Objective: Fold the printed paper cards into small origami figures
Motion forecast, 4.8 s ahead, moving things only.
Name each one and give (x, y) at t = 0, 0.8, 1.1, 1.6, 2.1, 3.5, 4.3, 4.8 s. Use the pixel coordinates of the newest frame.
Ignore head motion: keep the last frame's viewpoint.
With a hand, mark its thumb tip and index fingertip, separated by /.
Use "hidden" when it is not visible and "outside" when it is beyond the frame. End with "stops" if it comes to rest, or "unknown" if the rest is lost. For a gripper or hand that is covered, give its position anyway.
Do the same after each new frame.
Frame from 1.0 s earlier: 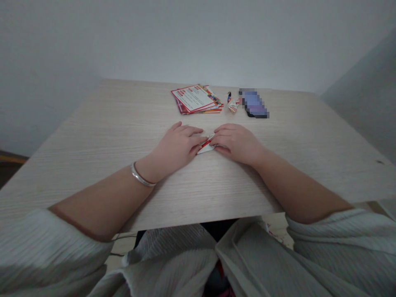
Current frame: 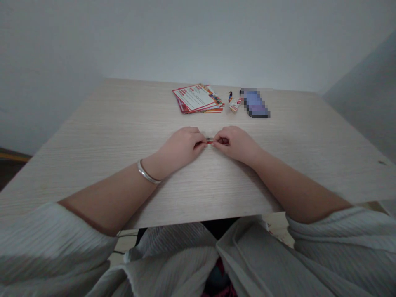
left hand: (204, 143)/(201, 148) (204, 143)/(197, 146) (202, 143)/(196, 147) (202, 142)/(198, 144) (207, 148)/(209, 147) (207, 150)/(211, 145) (205, 151)/(204, 149) (203, 146)/(197, 151)
right hand: (213, 144)/(215, 147) (210, 142)/(217, 146) (211, 142)/(216, 147) (211, 142)/(217, 146) (216, 139)/(220, 143) (225, 143)/(223, 146) (222, 143)/(222, 146) (222, 143)/(220, 144)

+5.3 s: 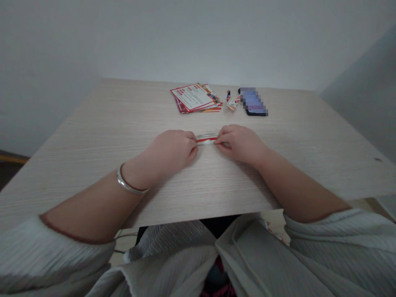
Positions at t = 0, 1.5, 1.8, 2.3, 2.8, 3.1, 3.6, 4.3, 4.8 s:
right hand: (217, 144)/(217, 147) (213, 141)/(211, 142) (213, 135)/(210, 138) (212, 136)/(208, 137) (211, 142)/(209, 140) (211, 144)/(209, 144) (213, 143)/(210, 144) (219, 142)/(215, 139) (220, 140)/(216, 141)

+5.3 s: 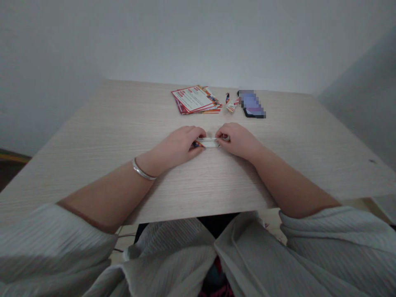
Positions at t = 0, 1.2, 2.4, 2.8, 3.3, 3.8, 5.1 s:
left hand: (200, 147)/(203, 140) (200, 143)/(202, 143) (201, 145)/(200, 148) (203, 147)/(202, 148) (206, 149)/(208, 146) (204, 153)/(209, 144) (201, 147)/(204, 145)
right hand: (218, 140)/(216, 141) (211, 141)/(209, 143) (210, 145)/(210, 146) (215, 145)/(214, 148) (217, 139)/(216, 142) (227, 136)/(225, 138) (214, 142)/(215, 144)

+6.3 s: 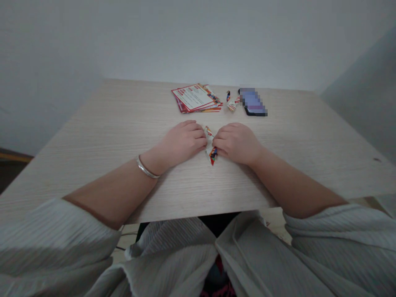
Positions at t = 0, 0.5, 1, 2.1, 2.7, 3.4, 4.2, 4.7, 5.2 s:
left hand: (205, 145)/(200, 148) (206, 145)/(203, 146) (203, 144)/(201, 147) (202, 140)/(198, 146) (202, 140)/(203, 140) (203, 140)/(205, 136) stops
right hand: (215, 147)/(216, 148) (214, 145)/(213, 147) (213, 145)/(213, 145) (209, 139)/(211, 142) (210, 139)/(212, 142) (211, 139)/(212, 141) (212, 138)/(213, 141) (209, 138)/(211, 137) (207, 140)/(206, 140)

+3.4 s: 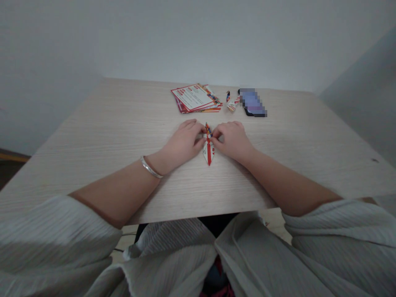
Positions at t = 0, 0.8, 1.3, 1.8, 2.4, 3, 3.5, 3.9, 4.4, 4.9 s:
left hand: (204, 139)/(206, 136) (206, 140)/(207, 133) (206, 140)/(207, 135) (204, 139)/(208, 134) (203, 139)/(202, 138) (204, 141)/(204, 131) (204, 142)/(206, 137) (206, 141)/(205, 138) (201, 139)/(197, 141) (199, 141)/(203, 142)

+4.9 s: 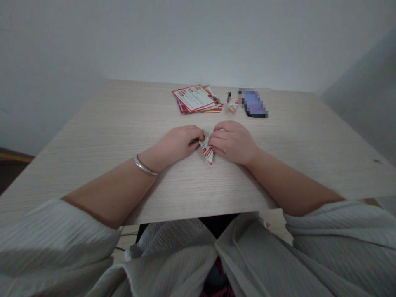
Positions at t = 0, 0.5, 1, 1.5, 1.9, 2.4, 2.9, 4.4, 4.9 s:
folded red and white printed paper: (207, 148) (210, 146) (208, 144) (207, 140) (206, 137) stops
right hand: (209, 144)/(209, 148) (210, 141)/(209, 146) (209, 137)/(209, 142) (210, 142)/(211, 144) (212, 142)/(210, 143) (209, 139)/(212, 142) (209, 138)/(211, 140) (213, 142)/(211, 144) (209, 139)/(211, 140)

